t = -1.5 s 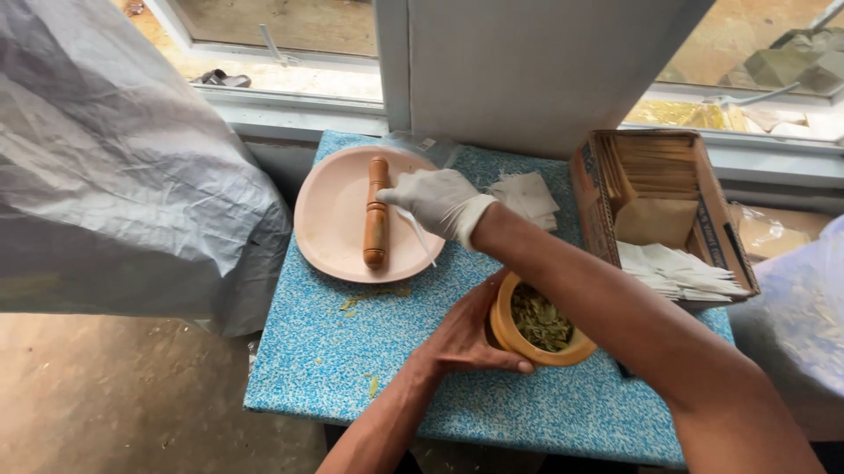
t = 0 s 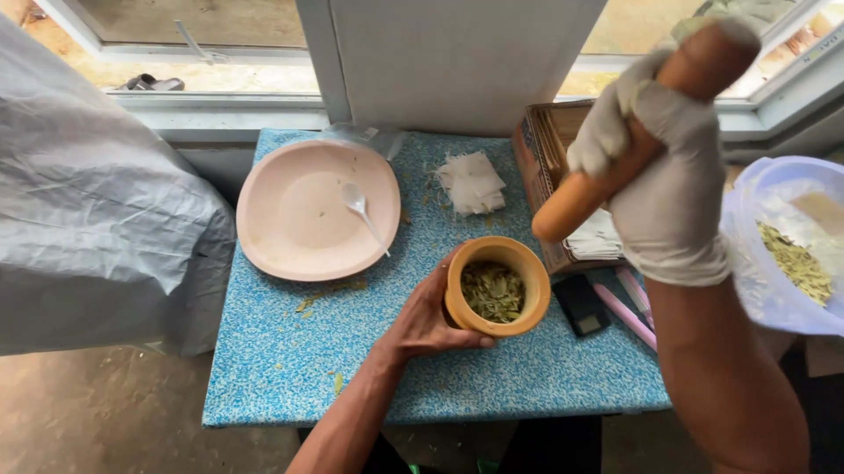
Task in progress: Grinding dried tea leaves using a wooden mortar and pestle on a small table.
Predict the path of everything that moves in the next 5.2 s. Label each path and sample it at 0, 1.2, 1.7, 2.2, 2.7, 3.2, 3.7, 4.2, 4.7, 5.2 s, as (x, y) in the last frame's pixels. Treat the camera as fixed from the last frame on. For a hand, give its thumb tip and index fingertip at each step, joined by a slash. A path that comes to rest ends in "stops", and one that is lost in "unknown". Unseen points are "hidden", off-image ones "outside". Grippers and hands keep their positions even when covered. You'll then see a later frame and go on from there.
wooden pestle: (642, 134) (551, 267) (498, 271) (511, 260) (538, 285) (514, 263) (558, 281) (524, 268) (521, 278) (508, 272)
left hand: (489, 343)/(475, 242) (504, 349)/(472, 234) (501, 346)/(474, 239) (504, 346)/(479, 242) (504, 350)/(479, 240) (503, 348)/(480, 248) (507, 350)/(484, 250) (508, 352)/(486, 251) (505, 349)/(484, 254) (501, 351)/(479, 249)
right hand: (631, 103)/(639, 119) (557, 215)/(562, 244) (466, 254)/(479, 287) (505, 233)/(509, 260) (526, 251)/(533, 281) (514, 224)/(517, 256) (550, 233)/(554, 268) (519, 236)/(521, 264) (512, 242)/(512, 270) (474, 248)/(481, 279)

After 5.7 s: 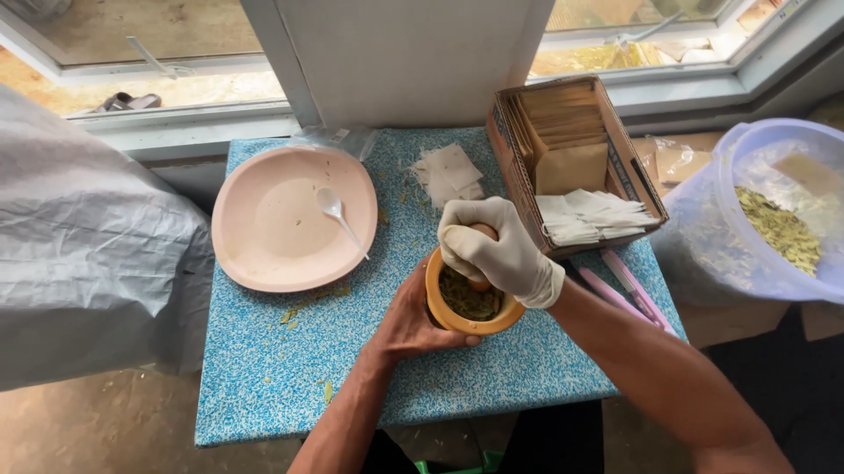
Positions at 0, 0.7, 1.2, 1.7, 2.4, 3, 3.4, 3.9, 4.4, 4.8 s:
wooden pestle: (480, 257) (482, 269) (501, 266) (488, 266) (499, 273) (493, 275) (489, 273) (491, 280) (487, 274) (508, 269)
right hand: (442, 233)/(455, 264) (462, 233)/(469, 263) (490, 226)/(493, 258) (470, 237)/(477, 272) (481, 236)/(483, 267) (478, 240)/(483, 267) (477, 231)/(478, 261) (480, 233)/(483, 263) (476, 224)/(480, 255) (514, 225)/(521, 260)

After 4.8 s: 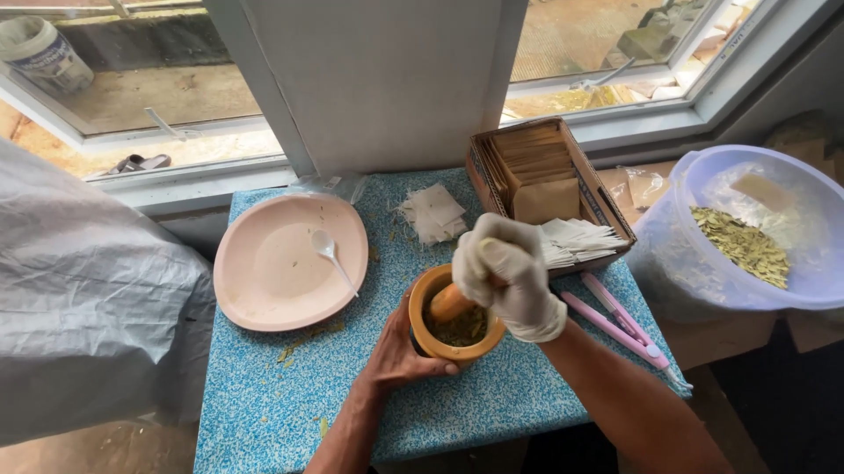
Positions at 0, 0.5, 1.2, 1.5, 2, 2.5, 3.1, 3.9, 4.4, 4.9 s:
wooden pestle: (473, 287) (467, 290) (481, 302) (485, 293) (472, 295) (478, 281) (488, 298) (487, 290) (480, 300) (488, 292)
left hand: (456, 370)/(435, 270) (464, 363)/(444, 275) stops
right hand: (476, 247)/(484, 278) (436, 274)/(450, 296) (457, 253)/(468, 283) (472, 236)/(484, 267) (458, 240)/(467, 272) (476, 245)/(481, 276) (495, 243)/(501, 277) (467, 252)/(477, 283) (472, 251)/(478, 282) (493, 242)/(498, 278)

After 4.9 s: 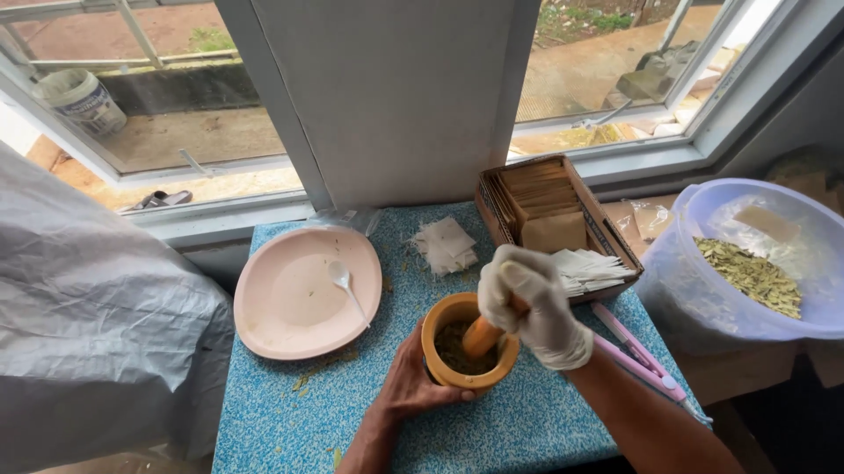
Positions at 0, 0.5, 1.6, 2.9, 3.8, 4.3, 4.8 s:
wooden pestle: (497, 317) (481, 320) (476, 334) (471, 322) (472, 318) (473, 327) (449, 323)
right hand: (500, 270)/(506, 304) (473, 276)/(484, 307) (458, 293)/(473, 321) (473, 280)/(480, 310) (471, 287)/(475, 325) (460, 286)/(465, 315) (414, 311)/(419, 337)

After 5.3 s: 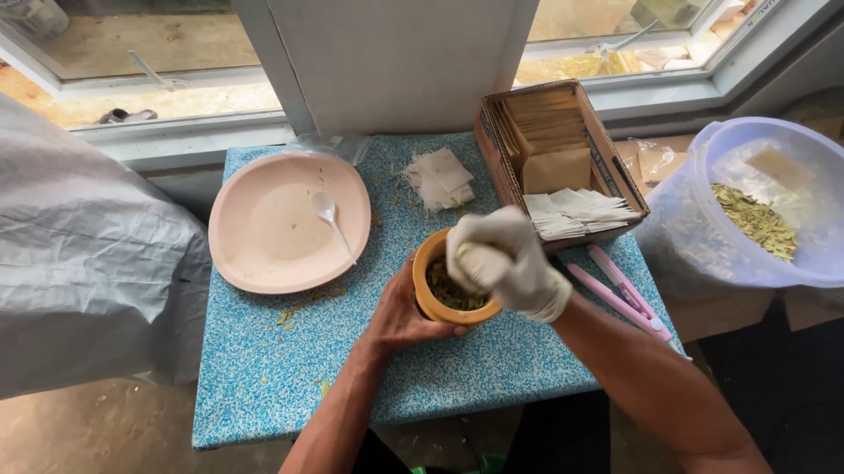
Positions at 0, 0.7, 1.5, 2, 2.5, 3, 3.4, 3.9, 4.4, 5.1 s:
wooden pestle: (477, 265) (498, 257) (478, 258) (501, 258) (464, 261) (460, 250) (456, 240) stops
left hand: (476, 334)/(444, 236) (475, 330)/(443, 239) (473, 334)/(441, 238) (475, 332)/(443, 237) (478, 336)/(444, 238) (477, 336)/(448, 243) (469, 330)/(444, 243) (476, 331)/(447, 243) (474, 330)/(451, 256) (472, 331)/(444, 247)
right hand: (451, 256)/(461, 283) (505, 196)/(509, 228) (448, 238)/(461, 277) (489, 203)/(499, 242) (458, 229)/(463, 273) (430, 165)/(431, 199) (423, 176)/(420, 159) (687, 116)/(677, 96) (732, 209)/(749, 167) (742, 225)/(722, 191)

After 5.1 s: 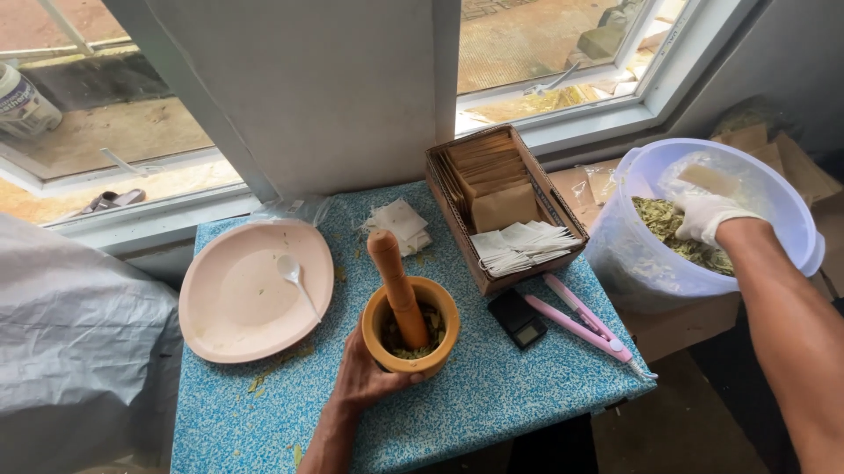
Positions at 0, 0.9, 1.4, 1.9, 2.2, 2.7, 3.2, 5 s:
handful of dried tea leaves: hidden (713, 206) (711, 200) (605, 212) (500, 224) (410, 322) (412, 336) hidden
left hand: (424, 372)/(396, 294) (422, 375)/(393, 293) (424, 372)/(396, 289) (426, 375)/(392, 288) (417, 371)/(389, 287) (428, 375)/(387, 283) (427, 376)/(379, 278) (426, 372)/(381, 275)
right hand: (688, 233)/(666, 203) (703, 216)/(708, 202) (699, 205)/(698, 196) unknown

